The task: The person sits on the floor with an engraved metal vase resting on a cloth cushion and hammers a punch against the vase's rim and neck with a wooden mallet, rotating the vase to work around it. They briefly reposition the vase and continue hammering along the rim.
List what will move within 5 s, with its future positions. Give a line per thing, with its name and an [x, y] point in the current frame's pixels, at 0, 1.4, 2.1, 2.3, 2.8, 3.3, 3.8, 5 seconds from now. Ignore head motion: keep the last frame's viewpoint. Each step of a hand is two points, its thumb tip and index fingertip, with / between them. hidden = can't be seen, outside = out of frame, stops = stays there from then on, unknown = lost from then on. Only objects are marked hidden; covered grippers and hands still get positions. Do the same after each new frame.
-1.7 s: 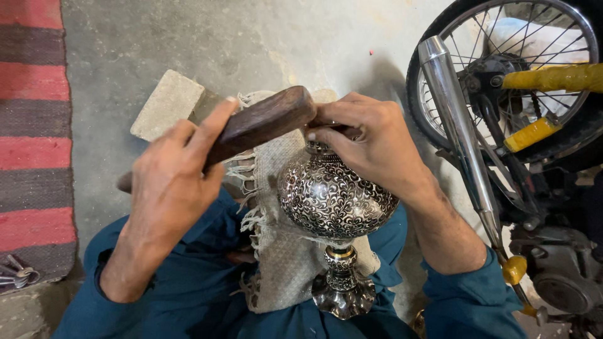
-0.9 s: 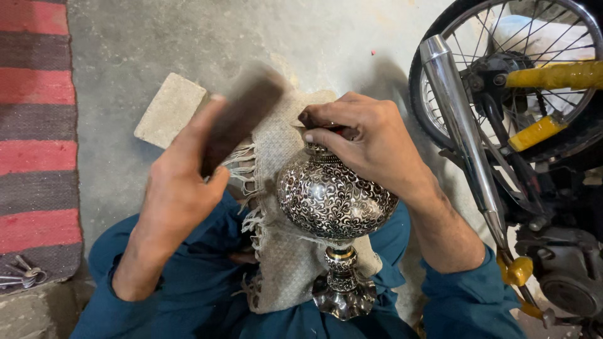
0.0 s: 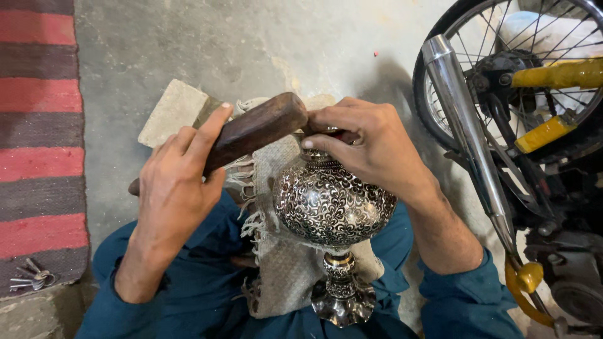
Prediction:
dark wooden mallet: [237, 138] [247, 120] [257, 129] [265, 128] [268, 122] [268, 99] [280, 117] [300, 93]
small metal punch: [308, 131] [322, 124] hidden hidden hidden [345, 115] hidden [366, 112]
left hand: [220, 165]/[222, 104] [232, 154]/[233, 91] [232, 155]/[249, 92] [238, 152]/[253, 89] [242, 145]/[261, 76] [262, 140]/[274, 68] [256, 143]/[285, 79] [279, 126]/[308, 53]
right hand: [311, 143]/[306, 122] [327, 137]/[323, 126] [333, 134]/[329, 119] [335, 136]/[330, 119] [341, 134]/[333, 108] [347, 130]/[345, 108] [348, 129]/[347, 113] [366, 127]/[365, 98]

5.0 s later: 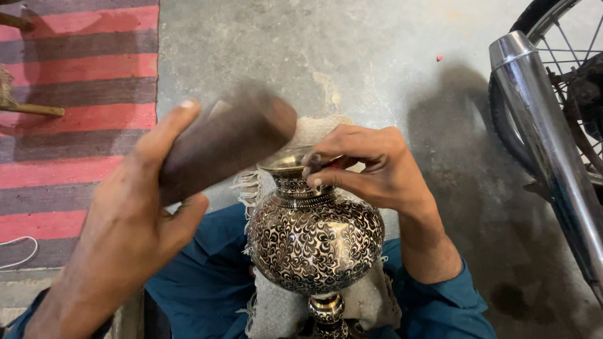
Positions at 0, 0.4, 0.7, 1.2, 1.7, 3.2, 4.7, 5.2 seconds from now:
dark wooden mallet: [212, 153] [226, 149] [230, 158] [222, 154] [234, 148] [210, 226] [207, 237] [196, 224]
small metal punch: [316, 166] [322, 164] [319, 169] hidden hidden [392, 153] [248, 180] [250, 179]
left hand: [197, 185]/[204, 116] [201, 184]/[220, 116] [203, 180]/[217, 104] [196, 158]/[239, 107] [204, 160]/[240, 96] [210, 254]/[210, 221] [220, 265]/[215, 244] [207, 258]/[200, 224]
right hand: [318, 182]/[310, 150] [322, 181]/[316, 163] [325, 178]/[318, 159] [330, 177]/[326, 166] [334, 176]/[331, 159] [404, 151]/[399, 142] [250, 200]/[242, 171] [250, 200]/[243, 170]

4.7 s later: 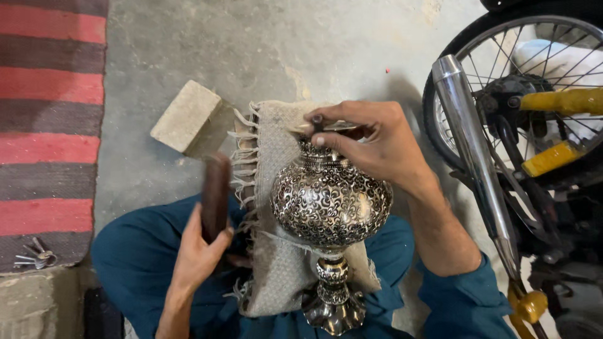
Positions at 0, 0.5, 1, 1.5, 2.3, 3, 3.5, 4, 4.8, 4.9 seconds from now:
dark wooden mallet: [215, 202] [223, 182] [227, 140] [225, 130] [235, 123] [244, 114] [252, 101] [251, 121] [271, 99] [259, 119]
small metal punch: [318, 124] [318, 125] [315, 124] [313, 124] [315, 125] [324, 124] [330, 124] [335, 123] [344, 122] [345, 123]
left hand: [231, 229]/[222, 210] [236, 213]/[226, 182] [214, 181]/[207, 123] [207, 159]/[220, 92] [210, 143]/[225, 80] [219, 142]/[231, 71] [233, 145]/[232, 61] [220, 141]/[255, 77] [252, 138]/[260, 51] [230, 137]/[271, 74]
right hand: [317, 141]/[313, 117] [315, 142]/[311, 117] [314, 140]/[311, 116] [317, 140]/[313, 124] [319, 140]/[317, 122] [327, 137]/[324, 123] [334, 136]/[329, 120] [337, 137]/[333, 122] [346, 136]/[342, 120] [346, 138]/[342, 123]

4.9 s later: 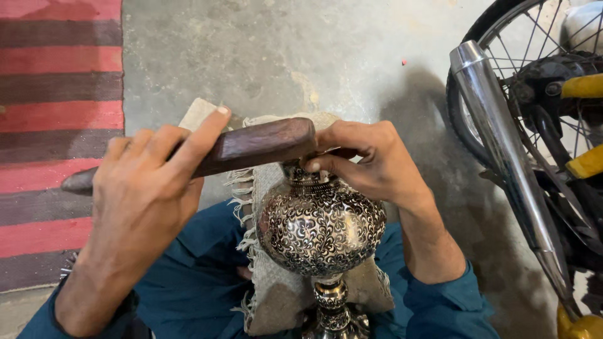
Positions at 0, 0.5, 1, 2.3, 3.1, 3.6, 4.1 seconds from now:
dark wooden mallet: [219, 154] [240, 142] [252, 124] [292, 105] [299, 122] [323, 100] [312, 116]
small metal punch: [309, 149] [316, 151] [323, 149] [335, 149] [342, 149] [346, 148] hidden
left hand: [196, 172]/[221, 113] [217, 167]/[215, 97] [222, 171]/[220, 89] [243, 162]/[252, 75] [238, 143]/[283, 83] [255, 157]/[279, 65] [241, 146]/[295, 83]
right hand: [314, 163]/[307, 149] [319, 167]/[314, 151] [325, 166]/[321, 146] [339, 167]/[333, 142] [345, 163]/[338, 144] [346, 165]/[343, 152] [348, 161]/[346, 145]

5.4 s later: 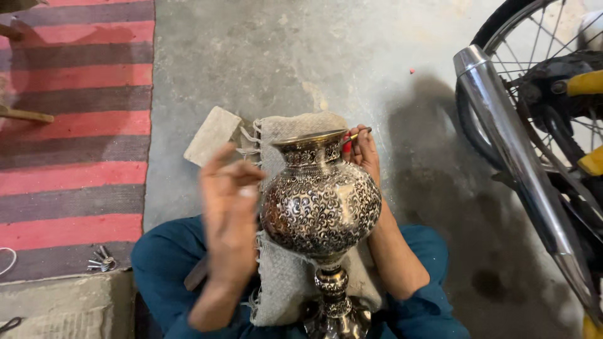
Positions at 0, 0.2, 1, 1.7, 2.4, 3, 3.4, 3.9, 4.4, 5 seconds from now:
dark wooden mallet: [196, 276] [196, 276] [218, 235] [177, 174] [139, 164] [127, 145] [142, 143] [143, 149] [167, 146] [183, 142]
small metal punch: [358, 134] [389, 142] [268, 137] [258, 139] [259, 139] [263, 139] [266, 138] [272, 139] [279, 140] [290, 139]
left hand: [253, 195]/[235, 162] [251, 167]/[252, 154] [233, 253]/[226, 229] [214, 206]/[203, 175] [194, 185]/[184, 129] [196, 181]/[177, 122] [196, 174]/[184, 119] [192, 172]/[175, 115] [195, 169]/[185, 114] [200, 173]/[201, 117]
right hand: [366, 133]/[361, 129] [402, 136]/[398, 128] [273, 153]/[266, 129] [261, 154]/[256, 129] [263, 155]/[258, 134] [271, 154]/[263, 138] [273, 152]/[265, 136] [278, 156]/[273, 139] [284, 153]/[273, 134] [295, 153]/[287, 135]

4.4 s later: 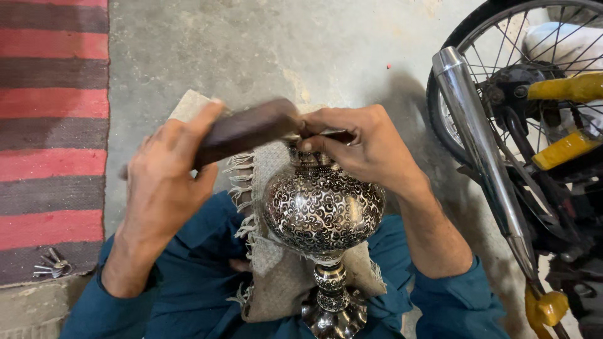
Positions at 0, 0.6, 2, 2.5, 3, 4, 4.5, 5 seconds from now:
dark wooden mallet: [229, 137] [235, 137] [256, 115] [260, 128] [269, 123] [302, 107] [278, 117] [285, 107]
small metal punch: [302, 132] [311, 131] [331, 127] hidden hidden [349, 128] [346, 135] [350, 134]
left hand: [210, 158]/[209, 102] [216, 163]/[227, 105] [229, 154]/[245, 85] [239, 154]/[262, 80] [245, 143]/[279, 74] [272, 134]/[307, 59] [250, 137]/[292, 73] [261, 126]/[307, 59]
right hand: [306, 144]/[296, 125] [315, 144]/[308, 127] [332, 143]/[324, 126] [339, 143]/[332, 125] [344, 144]/[337, 126] [349, 143]/[345, 124] [351, 143]/[346, 127] [356, 142]/[350, 124]

